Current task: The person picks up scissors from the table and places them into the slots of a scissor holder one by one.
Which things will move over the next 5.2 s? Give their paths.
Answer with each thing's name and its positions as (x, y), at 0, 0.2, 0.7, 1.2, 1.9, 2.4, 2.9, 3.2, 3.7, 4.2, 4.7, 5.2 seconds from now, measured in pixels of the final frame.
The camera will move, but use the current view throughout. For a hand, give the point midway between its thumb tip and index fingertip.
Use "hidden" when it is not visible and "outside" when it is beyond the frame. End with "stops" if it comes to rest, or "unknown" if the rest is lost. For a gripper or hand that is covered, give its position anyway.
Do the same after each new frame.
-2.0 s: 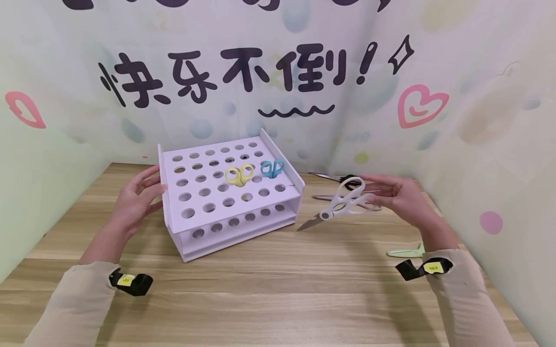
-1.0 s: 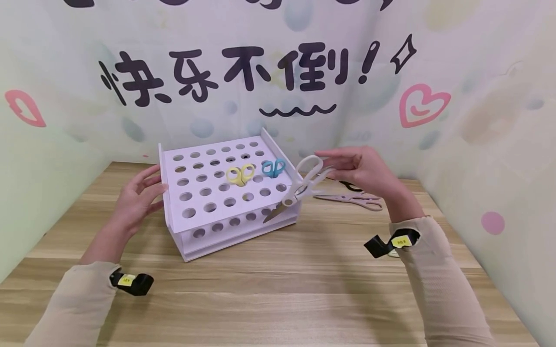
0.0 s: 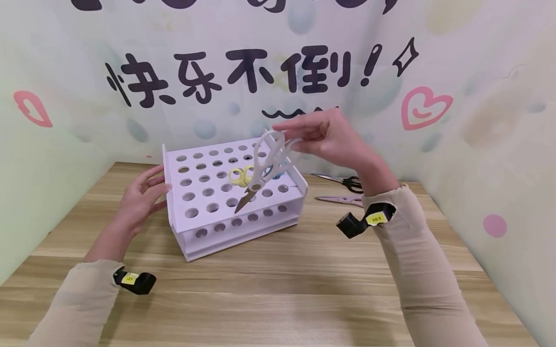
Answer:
large white scissors: (261, 174) (254, 165) (230, 157) (223, 163) (212, 173) (209, 178) stops
right hand: (284, 139) (278, 127) (251, 118) (235, 126) (216, 138) (206, 145) (201, 143) (197, 145) (196, 144) (204, 143) (233, 140) (270, 150)

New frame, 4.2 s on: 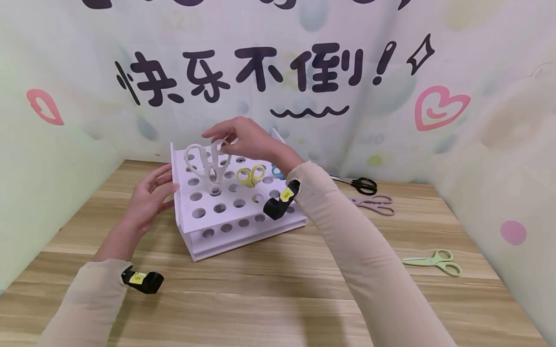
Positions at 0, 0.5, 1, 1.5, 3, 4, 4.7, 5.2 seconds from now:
right hand: (212, 142) (241, 140) (278, 150) (314, 166) (398, 219) (450, 252) (449, 259) (444, 259)

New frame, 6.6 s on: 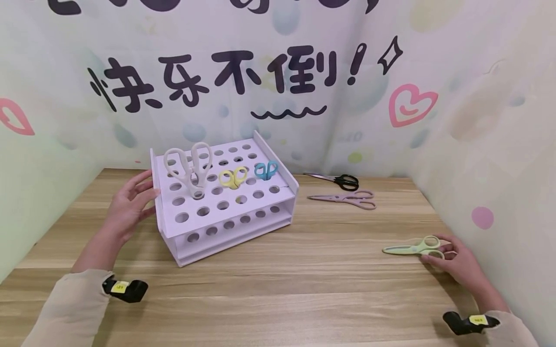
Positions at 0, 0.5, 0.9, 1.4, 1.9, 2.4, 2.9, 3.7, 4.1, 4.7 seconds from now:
light green scissors: (418, 249) (416, 245) (414, 244) (413, 240) (406, 235) (390, 229) (367, 220) (336, 200) (318, 187) (302, 168)
right hand: (428, 246) (429, 240) (428, 236) (430, 231) (421, 223) (405, 217) (382, 207) (347, 185) (331, 171) (314, 151)

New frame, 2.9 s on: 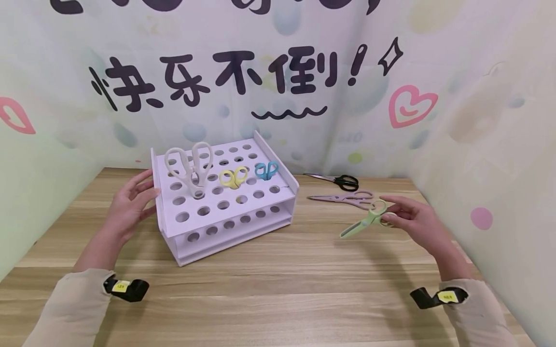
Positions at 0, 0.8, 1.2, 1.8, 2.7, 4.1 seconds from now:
light green scissors: (367, 221) (336, 200) (318, 188) (302, 168) (289, 171) (275, 185)
right hand: (382, 207) (347, 186) (331, 171) (314, 151) (294, 154) (271, 173)

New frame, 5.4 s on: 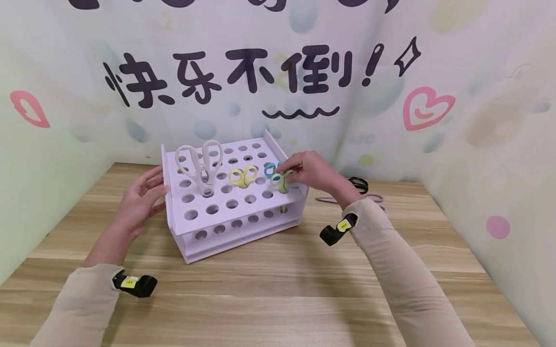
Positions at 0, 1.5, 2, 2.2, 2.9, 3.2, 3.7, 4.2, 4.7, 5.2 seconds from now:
large pink scissors: (331, 200) (331, 200) (331, 200) (331, 200) (331, 200) (357, 197) (356, 196) (357, 195) (361, 195) (369, 190)
right hand: (280, 177) (334, 182) (356, 195) (363, 199) (374, 201) (375, 200) (374, 201) (375, 200) (378, 199) (386, 191)

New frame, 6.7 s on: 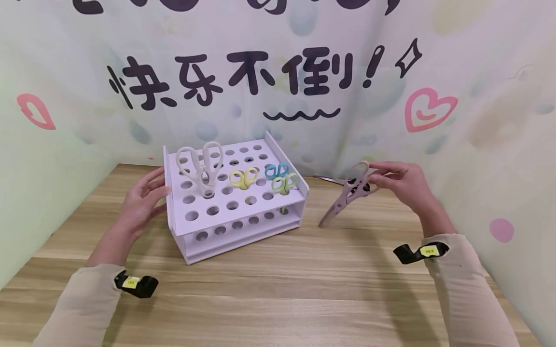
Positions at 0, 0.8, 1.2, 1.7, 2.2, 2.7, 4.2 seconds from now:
large pink scissors: (347, 196) (320, 201) (296, 196) (275, 180) (270, 168) (264, 168) (249, 188)
right hand: (369, 172) (337, 177) (312, 170) (291, 146) (289, 131) (280, 130) (245, 157)

